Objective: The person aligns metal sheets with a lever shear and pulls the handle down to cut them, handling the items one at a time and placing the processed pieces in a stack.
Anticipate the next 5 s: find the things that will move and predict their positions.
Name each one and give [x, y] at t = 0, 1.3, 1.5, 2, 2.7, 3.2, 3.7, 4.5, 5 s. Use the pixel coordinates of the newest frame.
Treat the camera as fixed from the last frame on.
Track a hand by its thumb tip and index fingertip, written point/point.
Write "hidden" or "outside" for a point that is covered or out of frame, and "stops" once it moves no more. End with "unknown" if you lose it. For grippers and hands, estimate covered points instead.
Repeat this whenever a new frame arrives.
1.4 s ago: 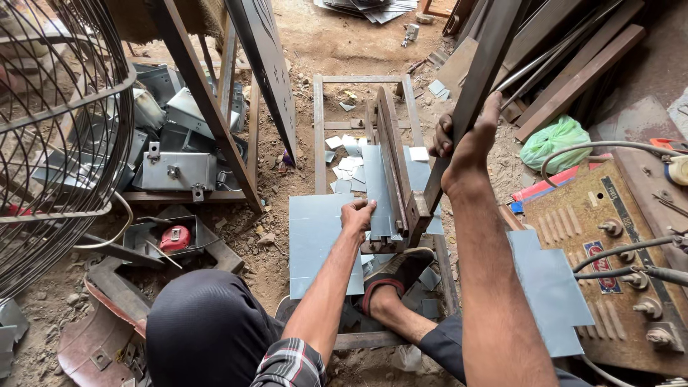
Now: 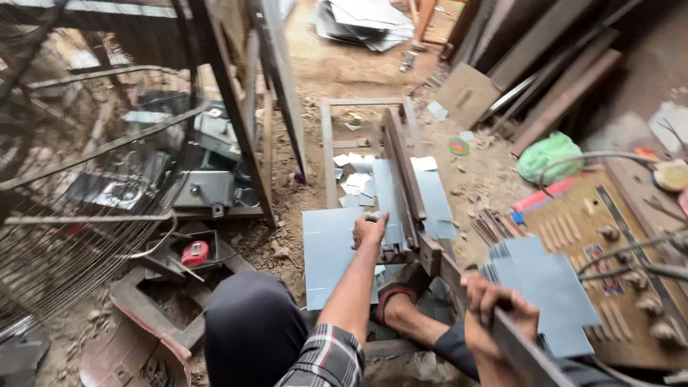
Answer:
notched galvanized metal sheet: [409, 202] [401, 196] [398, 197] [396, 199] [372, 233] [374, 227] [367, 221] [363, 199] [361, 186]
long steel shear lever handle: [505, 328] [475, 111] [472, 114] [473, 109] [475, 121] [476, 117] [481, 114] [487, 115] [488, 110]
left hand: [388, 216]/[376, 222] [389, 220]/[382, 229] [391, 220]/[382, 228] [396, 231]/[383, 238] [355, 229]/[347, 234] [348, 226]/[342, 219] [348, 221]/[343, 222] [340, 209]/[325, 193] [338, 199]/[321, 178]
right hand: [522, 302]/[488, 324] [518, 112]/[471, 130] [520, 111]/[467, 126] [517, 109]/[468, 128] [517, 120]/[460, 139] [502, 126]/[459, 147] [498, 119]/[463, 135] [508, 125]/[468, 150] [512, 125]/[468, 151]

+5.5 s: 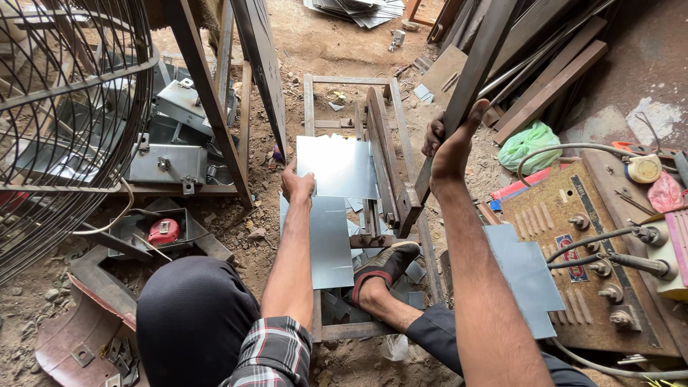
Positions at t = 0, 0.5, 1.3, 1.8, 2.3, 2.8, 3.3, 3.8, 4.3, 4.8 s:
notched galvanized metal sheet: [337, 168] [336, 168] [335, 168] [345, 172] [338, 171] [371, 191] [380, 177] [393, 173] stops
long steel shear lever handle: [466, 91] [467, 90] [465, 90] [479, 339] [471, 96] [453, 77] [455, 83] [458, 84] [473, 73] [471, 75]
left hand: [311, 179]/[294, 158] [311, 178]/[296, 156] [308, 179]/[293, 158] [317, 181]/[308, 173] [303, 180]/[300, 178] [340, 204]/[336, 202] [356, 188]/[351, 187] [364, 183]/[358, 181] [365, 180]/[360, 180] [366, 176]/[362, 176]
right hand: [487, 108]/[445, 137] [489, 108]/[446, 137] [503, 94]/[442, 106] [486, 255]/[454, 263] [496, 100]/[465, 110] [507, 65]/[460, 87] [508, 66]/[460, 89] [500, 63]/[456, 91] [516, 60]/[469, 92] [512, 60]/[467, 93]

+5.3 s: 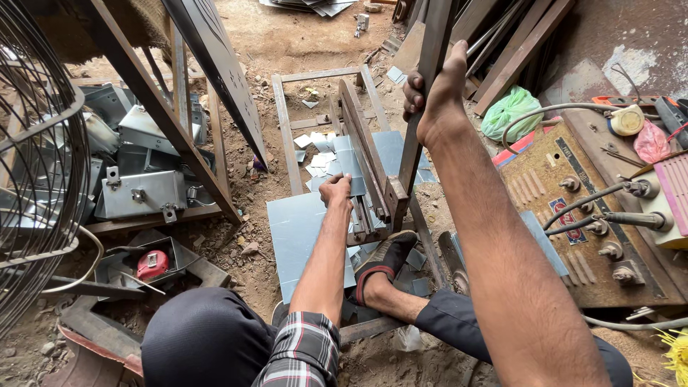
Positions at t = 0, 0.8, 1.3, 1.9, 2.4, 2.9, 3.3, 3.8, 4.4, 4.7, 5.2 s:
notched galvanized metal sheet: [378, 164] [377, 166] [374, 165] [370, 168] [368, 166] [370, 166] [368, 163] [383, 161] [339, 203] [334, 214] [339, 225]
long steel shear lever handle: [431, 62] [429, 59] [425, 60] [519, 332] [497, 346] [449, 67] [428, 76] stops
left hand: [348, 175]/[345, 176] [347, 178]/[340, 178] [345, 178]/[337, 178] [350, 175]/[344, 179] [346, 174]/[341, 178] [351, 176]/[345, 180] [347, 176]/[342, 179] [341, 178]/[339, 181] [298, 199]/[290, 199] [294, 221]/[289, 211] [299, 231]/[289, 235]
right hand: [468, 41]/[429, 82] [461, 44]/[424, 85] [457, 46]/[423, 85] [514, 264]/[467, 273] [512, 293]/[475, 331] [483, 62]/[439, 95] [476, 158]/[436, 165] [456, 279]/[412, 278] [427, 262]/[391, 258] [410, 256]/[387, 258] [397, 251]/[391, 248]

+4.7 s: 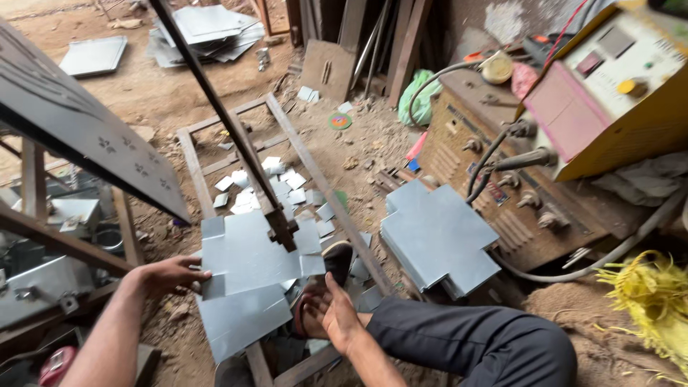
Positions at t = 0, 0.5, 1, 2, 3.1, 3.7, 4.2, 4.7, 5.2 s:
notched galvanized metal sheet: [258, 252] [259, 264] [254, 290] [247, 288] [243, 293] [247, 292] [246, 288] stops
left hand: [209, 273]/[209, 264] [223, 282]/[219, 288] [244, 268]/[248, 240] [233, 292]/[244, 285] [225, 289]/[236, 286] [238, 296]/[238, 283] [235, 290]/[238, 278] [234, 286]/[239, 278] [229, 280]/[230, 274]
right hand: [329, 274]/[309, 284] [319, 273]/[314, 272] [298, 297]/[305, 296] [265, 305]/[272, 302] [268, 304]/[274, 310] [280, 283]/[277, 295] [270, 290]/[271, 287] [256, 300]/[265, 287] [255, 294]/[274, 308]

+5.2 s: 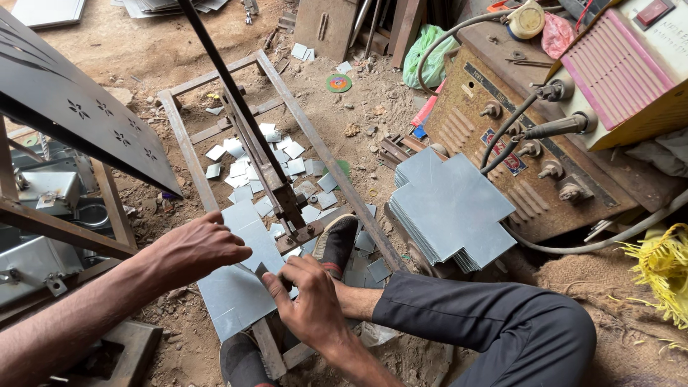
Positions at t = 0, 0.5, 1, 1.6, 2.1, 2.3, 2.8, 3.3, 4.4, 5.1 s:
notched galvanized metal sheet: [245, 269] [245, 271] [250, 277] [248, 275] [248, 274] [239, 267] [245, 267] [241, 270] [232, 275] [249, 289]
left hand: [229, 263]/[229, 256] [226, 264]/[228, 254] [240, 266]/[231, 257] [242, 260]/[239, 252] [240, 262]/[242, 246] [227, 257]/[231, 249] [223, 259]/[239, 244] [220, 260]/[214, 257] [195, 235]/[202, 228] [234, 276]/[260, 262]
right hand: [262, 279]/[282, 291] [281, 264]/[287, 285] [264, 288]/[271, 282] [275, 268]/[285, 288] [275, 269]/[277, 275] [252, 286]/[268, 286] [322, 258]/[326, 260] [306, 270]/[300, 261] [282, 287]/[281, 274] [274, 300]/[269, 290]

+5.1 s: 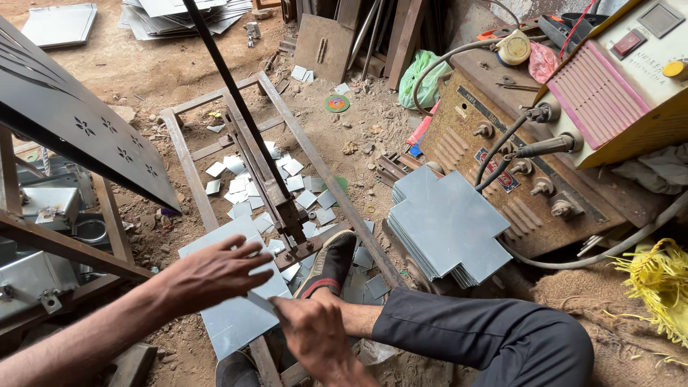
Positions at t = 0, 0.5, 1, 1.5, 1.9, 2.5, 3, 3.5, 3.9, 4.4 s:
notched galvanized metal sheet: [254, 298] [250, 297] [249, 282] [254, 295] [258, 306] [258, 304] [255, 300] [254, 302] [256, 298] [251, 303]
left hand: [238, 286]/[263, 273] [228, 293]/[236, 293] [206, 266]/[242, 257] [249, 319]/[276, 272] [252, 305]/[259, 307] [254, 303]/[259, 302] [258, 307]/[255, 308] [260, 307]/[254, 307] [261, 299]/[252, 300] [248, 306]/[240, 309]
right hand: [278, 310]/[273, 300] [276, 327]/[282, 305] [285, 316]/[289, 311] [280, 320]/[287, 318] [284, 313]/[288, 312] [292, 300]/[296, 300] [297, 290]/[297, 302] [286, 313]/[293, 302] [288, 306]/[295, 291] [285, 304]/[294, 311]

